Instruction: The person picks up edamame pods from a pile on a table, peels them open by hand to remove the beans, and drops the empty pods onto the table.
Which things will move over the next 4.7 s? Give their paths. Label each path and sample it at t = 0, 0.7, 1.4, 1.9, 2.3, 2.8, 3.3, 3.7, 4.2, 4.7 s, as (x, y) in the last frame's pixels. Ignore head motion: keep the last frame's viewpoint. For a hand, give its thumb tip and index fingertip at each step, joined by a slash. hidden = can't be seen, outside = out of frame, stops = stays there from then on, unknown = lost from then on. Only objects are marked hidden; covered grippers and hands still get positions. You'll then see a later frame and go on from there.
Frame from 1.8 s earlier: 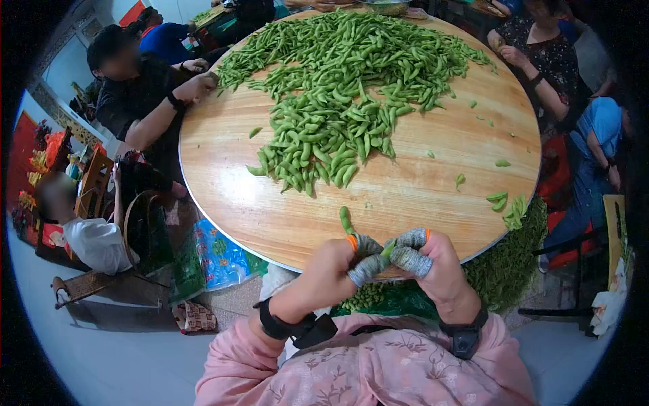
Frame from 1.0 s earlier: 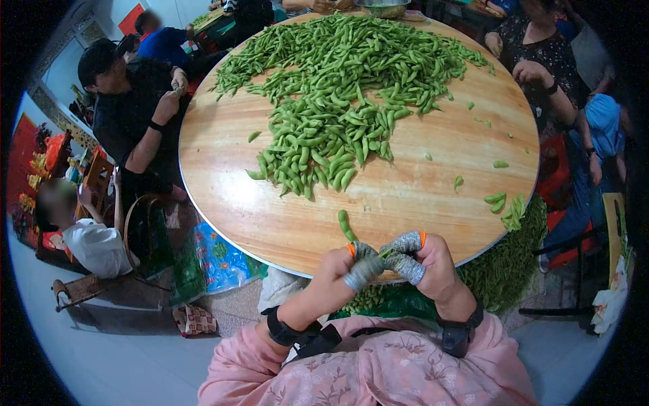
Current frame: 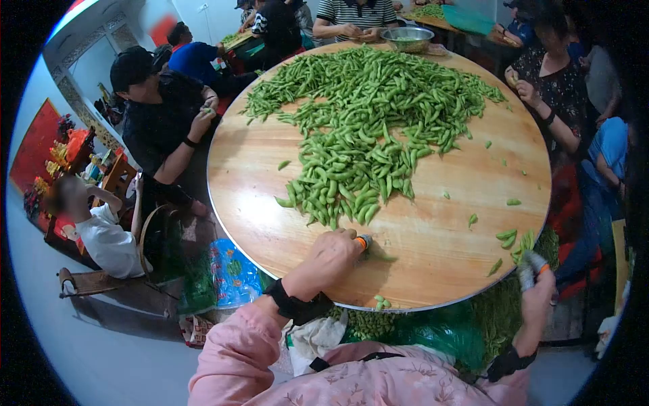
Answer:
green edamame pod: (380, 253) (412, 278) (406, 276) (399, 282) (399, 281) (395, 276) (392, 267) (388, 273) (377, 285) (525, 237)
left hand: (354, 255)/(353, 250) (397, 295)/(403, 284) (379, 304)/(385, 289) (390, 296)/(386, 297) (389, 294)/(384, 291) (397, 287)/(396, 290) (390, 281)/(392, 280) (396, 283)/(385, 274) (374, 294)/(380, 288) (339, 208)/(340, 203)
right hand: (523, 271)/(529, 252) (411, 285)/(402, 277) (412, 285)/(408, 286) (405, 291)/(401, 289) (404, 290)/(399, 286) (405, 283)/(401, 280) (402, 277)/(399, 274) (396, 285)/(392, 281) (391, 292)/(385, 287) (521, 259)/(521, 246)

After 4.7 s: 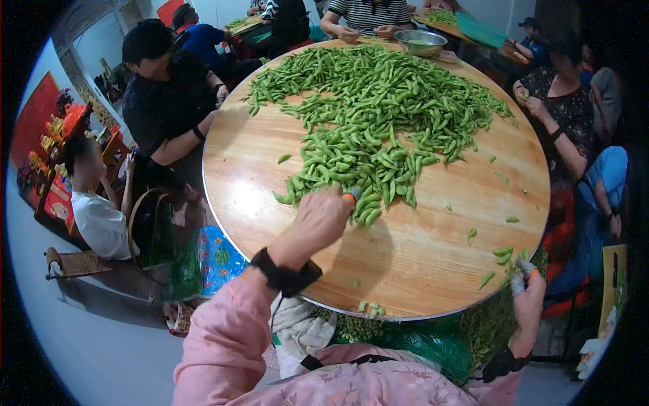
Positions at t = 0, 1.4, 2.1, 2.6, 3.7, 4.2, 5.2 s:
green edamame pod: hidden (375, 267) (406, 294) (402, 293) (392, 297) (391, 286) (388, 292)
left hand: (342, 212)/(343, 206) (368, 263)/(369, 256) (389, 296)/(392, 277) (393, 306)/(393, 281) (385, 288)/(386, 295) (385, 287)/(386, 293) (384, 295)/(393, 290)
right hand: (516, 278)/(517, 265) (513, 280)/(515, 271) (422, 296)/(411, 290) (418, 293)/(411, 288) (404, 299)/(398, 290) (400, 293)/(397, 287) (396, 300)/(393, 292)

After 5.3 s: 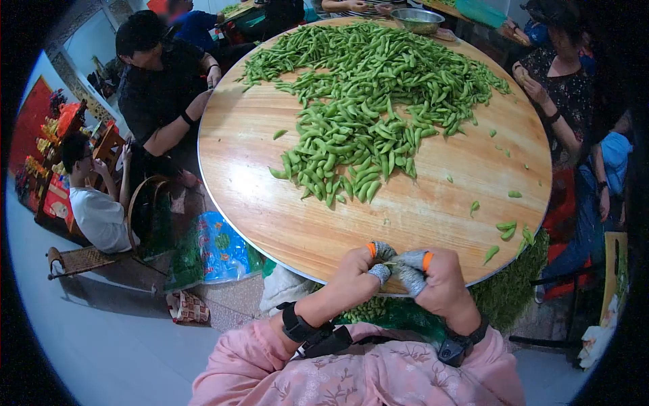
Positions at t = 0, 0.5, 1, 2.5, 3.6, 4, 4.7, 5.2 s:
green edamame pod: hidden hidden hidden (320, 193) (322, 235) (335, 248) (364, 279) (394, 286)
left hand: (384, 270)/(397, 262) (332, 210)/(330, 202) (348, 241)/(346, 233) (306, 200)/(305, 194) (342, 276)/(344, 262) (324, 240)/(321, 230) (359, 285)/(359, 250) (385, 295)/(385, 296)
right hand: (401, 272)/(398, 265) (509, 209)/(512, 200) (425, 217)/(427, 214) (413, 281)/(409, 270) (413, 281)/(412, 269) (408, 279)/(406, 268) (383, 286)/(373, 280) (407, 276)/(400, 271)

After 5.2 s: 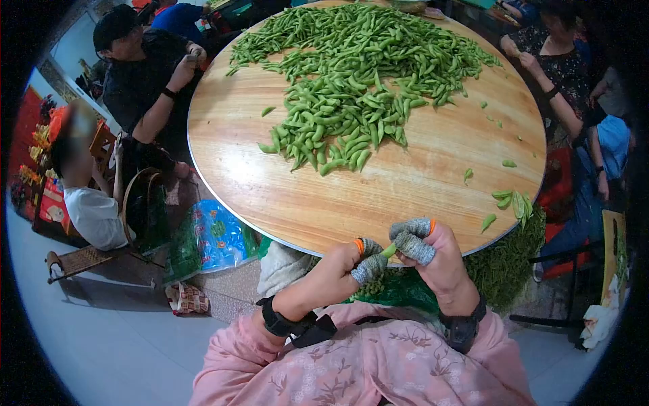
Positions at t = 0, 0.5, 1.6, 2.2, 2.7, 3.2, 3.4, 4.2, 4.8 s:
green edamame pod: (388, 251) (391, 242) (390, 242) (382, 247) (377, 252) (527, 226) hidden hidden hidden
green edamame pod: (332, 165) (332, 165) (332, 165) (332, 165) (332, 165) (344, 186) (349, 195) (372, 236) (382, 240)
left hand: (380, 262)/(381, 263) (373, 256)/(376, 256) (389, 258)/(388, 254) (380, 262)/(377, 267) (370, 254)/(375, 258) (325, 193)/(320, 187) (315, 173)/(316, 168) (366, 242)/(365, 247) (377, 246)/(377, 251)
right hand: (402, 240)/(394, 235) (404, 245)/(395, 246) (398, 250)/(392, 246) (394, 257)/(390, 254) (385, 262)/(380, 255) (531, 247)/(535, 232) (525, 243)/(527, 233) (394, 238)/(383, 230) (396, 239)/(387, 230)

